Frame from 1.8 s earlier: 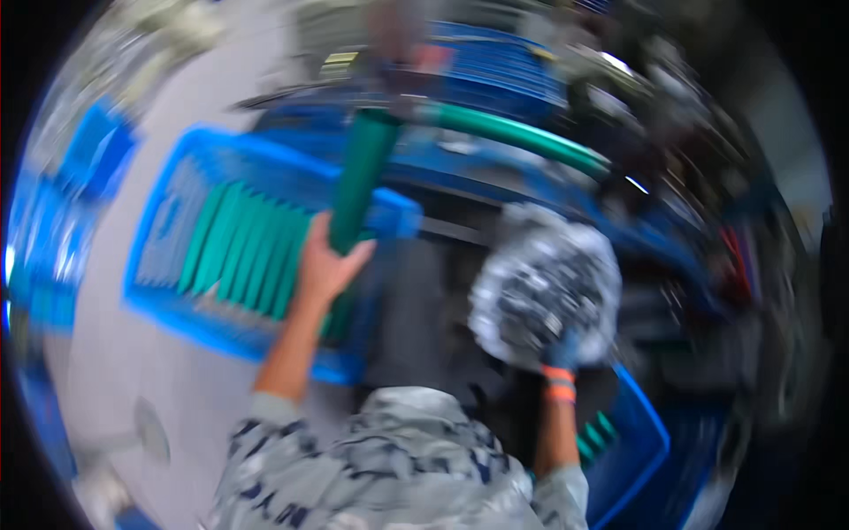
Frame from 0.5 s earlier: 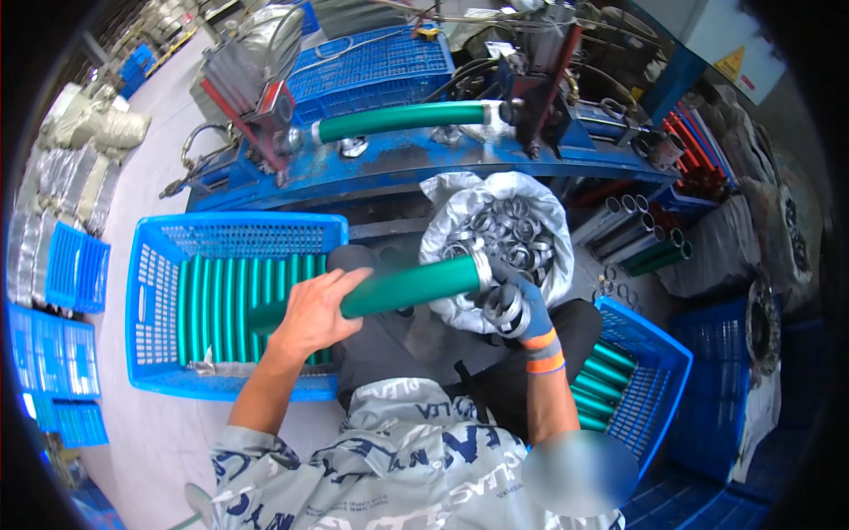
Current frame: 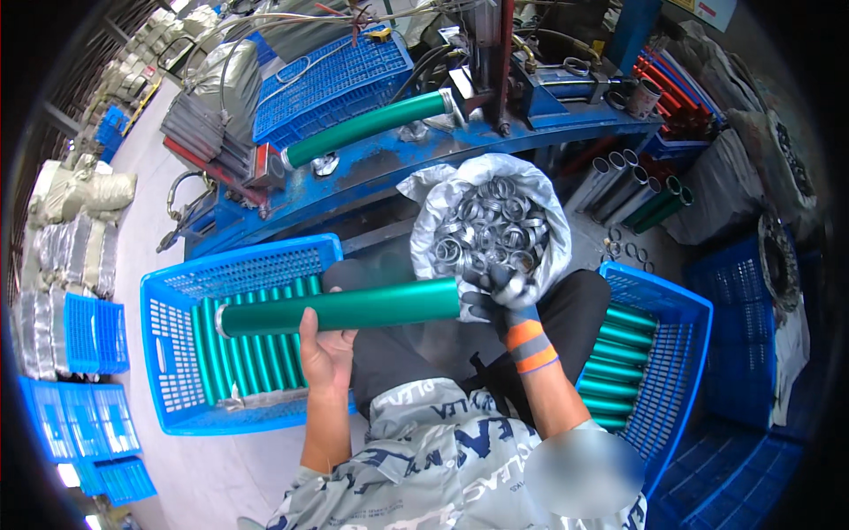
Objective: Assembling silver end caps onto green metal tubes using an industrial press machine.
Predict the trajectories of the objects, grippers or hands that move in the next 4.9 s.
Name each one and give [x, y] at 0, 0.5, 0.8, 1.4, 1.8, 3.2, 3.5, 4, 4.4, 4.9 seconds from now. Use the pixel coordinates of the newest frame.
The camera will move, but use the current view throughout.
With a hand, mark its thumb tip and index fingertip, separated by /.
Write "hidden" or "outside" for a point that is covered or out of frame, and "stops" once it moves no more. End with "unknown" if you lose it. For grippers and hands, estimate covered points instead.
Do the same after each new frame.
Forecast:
green metal tube: [340, 309] [347, 306] [348, 309] [352, 309] [347, 316] [358, 165] [366, 123] stops
green metal tube: [366, 125] [366, 125] [366, 125] [366, 125] [366, 125] outside [677, 169] [714, 311] [623, 436] [570, 455]
silver end cap: [220, 319] [235, 331] [237, 333] [230, 333] [220, 337] [252, 196] [279, 157] [277, 157] hidden hidden
silver end cap: [486, 281] [488, 280] [491, 278] [482, 282] [481, 289] [468, 138] [457, 100] [450, 96] hidden hidden
left hand: [315, 305]/[329, 288] [311, 313]/[328, 297] [310, 315]/[327, 300] [319, 316]/[333, 300] [326, 320]/[334, 303] [347, 166]/[354, 164] [362, 115]/[369, 122] [354, 115]/[363, 129] [336, 189]/[337, 175] [327, 212]/[324, 208]
right hand: [500, 274]/[485, 269] [508, 279]/[479, 273] [520, 276]/[483, 264] [474, 307]/[477, 264] [467, 314]/[471, 274] [474, 97]/[494, 55] [605, 249]/[620, 211] [659, 330]/[678, 318] [573, 461]/[582, 464] [551, 432]/[546, 439]

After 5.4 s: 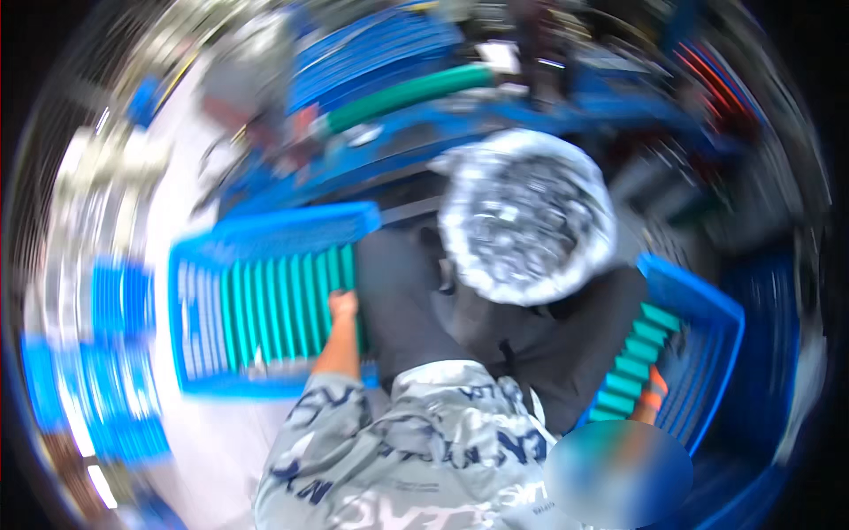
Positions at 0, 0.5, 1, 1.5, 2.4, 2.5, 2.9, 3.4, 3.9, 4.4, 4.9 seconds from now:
green metal tube: hidden [346, 286] [339, 294] [300, 278] [376, 284] [376, 285] [375, 288] [374, 253] [289, 273] [363, 263] [341, 262]
silver end cap: hidden hidden hidden hidden [517, 260] [519, 261] [511, 266] [455, 195] [209, 223] [268, 287] [253, 289]
left hand: [357, 280]/[351, 280] [365, 310]/[348, 314] [363, 329]/[352, 328] [320, 267]/[308, 274] [367, 306]/[377, 267] [367, 306]/[378, 267] [372, 307]/[385, 270] [377, 300]/[366, 252] [294, 265]/[314, 245] [349, 268]/[373, 258] [347, 265]/[362, 251]
right hand: [675, 335]/[680, 326] [517, 265]/[528, 235] [524, 272]/[516, 250] [570, 237]/[552, 235] [498, 297]/[521, 217] [505, 295]/[525, 212] [508, 290]/[510, 234] [529, 202]/[535, 171] [542, 190]/[546, 188] [511, 256]/[506, 231] [491, 254]/[494, 218]

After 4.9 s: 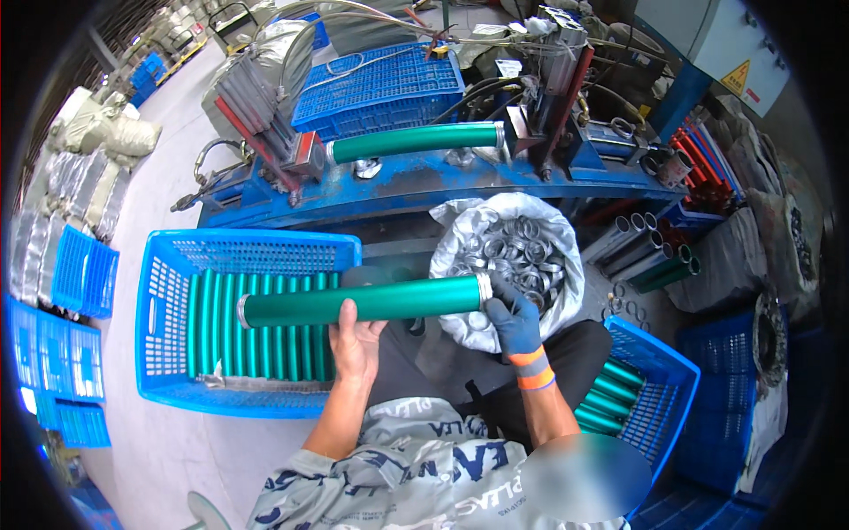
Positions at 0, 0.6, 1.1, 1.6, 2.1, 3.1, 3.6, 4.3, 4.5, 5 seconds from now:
green metal tube: [415, 138] [415, 138] [404, 103] [674, 298] [652, 288] [538, 495] hidden hidden hidden hidden
green metal tube: [362, 303] [328, 261] [332, 262] [401, 138] [405, 138] [413, 141] stops
silver end cap: [330, 154] [330, 154] [325, 57] [744, 208] [713, 191] [584, 502] hidden hidden hidden hidden
silver end cap: [500, 134] [500, 134] [541, 239] [573, 370] [558, 378] [488, 485] hidden hidden hidden hidden
silver end cap: [243, 311] [251, 305] [232, 282] [310, 162] [315, 156] hidden hidden [323, 158] stops
silver end cap: [484, 291] [392, 213] [431, 231] [495, 122] [495, 129] hidden hidden hidden hidden hidden
left hand: [345, 303]/[357, 291] [286, 275]/[315, 266] [309, 264]/[330, 257] [399, 125]/[408, 133] [394, 132]/[400, 145] [373, 241]/[367, 224] [385, 269]/[376, 262] [265, 347]/[250, 344] [224, 346]/[208, 345] [213, 349]/[187, 349]
right hand: [480, 308]/[484, 276] [438, 166]/[450, 135] [457, 154]/[470, 115] [616, 350]/[631, 326] [600, 350]/[611, 324] [526, 485]/[523, 496] [567, 468]/[573, 464] [490, 308]/[506, 275] [494, 304]/[506, 289] [503, 303]/[511, 293]

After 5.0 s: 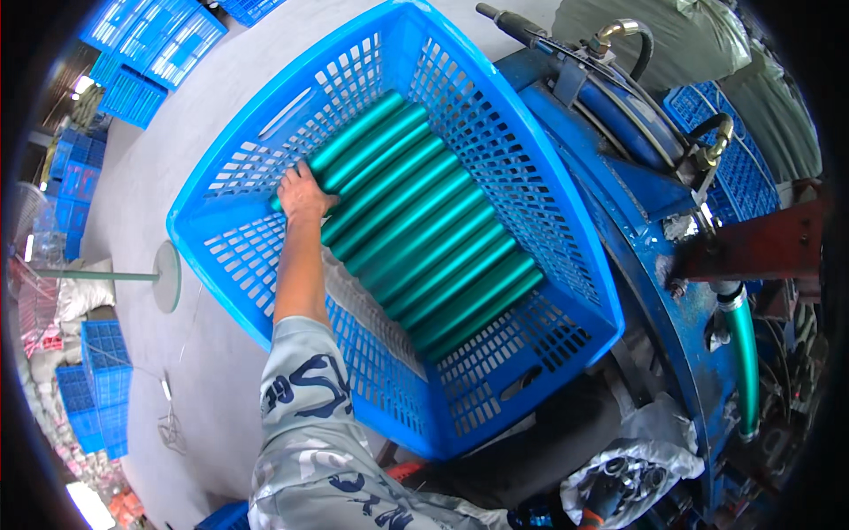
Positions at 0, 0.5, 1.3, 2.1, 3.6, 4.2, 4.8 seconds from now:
green metal tube: [340, 148] [407, 171] outside outside [671, 502] outside outside
green metal tube: [367, 152] [424, 182] [638, 529] [616, 528] [648, 475] stops
white sack of silver caps: [631, 474] [631, 474] [631, 474] [628, 455] [630, 462] stops
left hand: [334, 203]/[299, 168] [387, 247]/[349, 202] [589, 529]/[657, 509] outside/[637, 518] [636, 492]/[662, 460] outside outside
right hand: [606, 479]/[616, 476] [597, 482]/[612, 478] [598, 510]/[609, 504] [685, 475]/[693, 467] [595, 509]/[605, 506] outside outside

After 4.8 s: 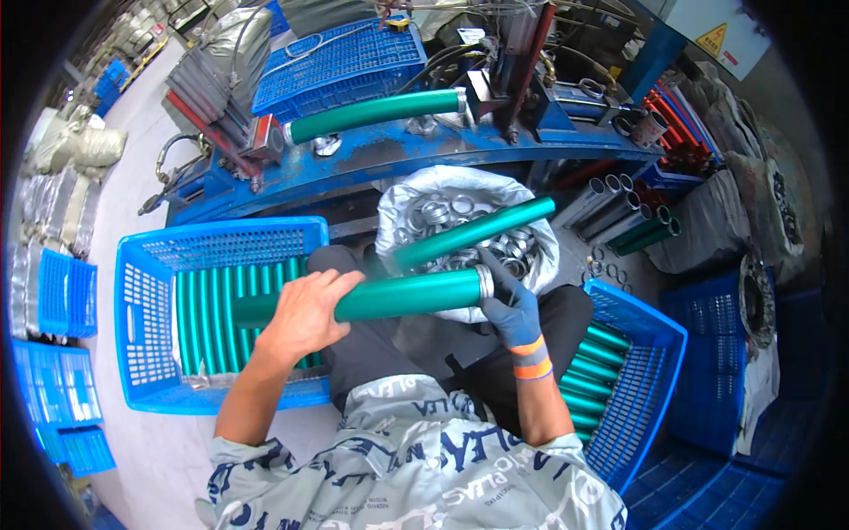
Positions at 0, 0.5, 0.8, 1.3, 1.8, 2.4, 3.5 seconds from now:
green metal tube: [374, 110] [374, 110] [374, 110] [374, 110] [374, 110] [374, 110] [435, 1]
green metal tube: [369, 299] [404, 295] [288, 244] [342, 296] [340, 298] [333, 296] [330, 188]
silver end cap: [288, 134] [288, 134] [288, 134] [288, 134] [288, 134] [288, 134] outside
silver end cap: [486, 285] [485, 266] [240, 134] [214, 290] [215, 306] [206, 303] [222, 207]
silver end cap: hidden hidden hidden [474, 294] [469, 288] [462, 287] [448, 173]
left hand: [340, 319]/[359, 280] [371, 328]/[372, 283] [342, 302]/[331, 261] [316, 291]/[333, 277] [312, 296]/[332, 283] [318, 296]/[332, 283] [314, 187]/[327, 182]
right hand: [482, 303]/[483, 256] [445, 289]/[462, 268] [458, 287]/[474, 275] [497, 297]/[484, 260] [469, 306]/[466, 276] [458, 304]/[462, 261] [457, 95]/[471, 56]

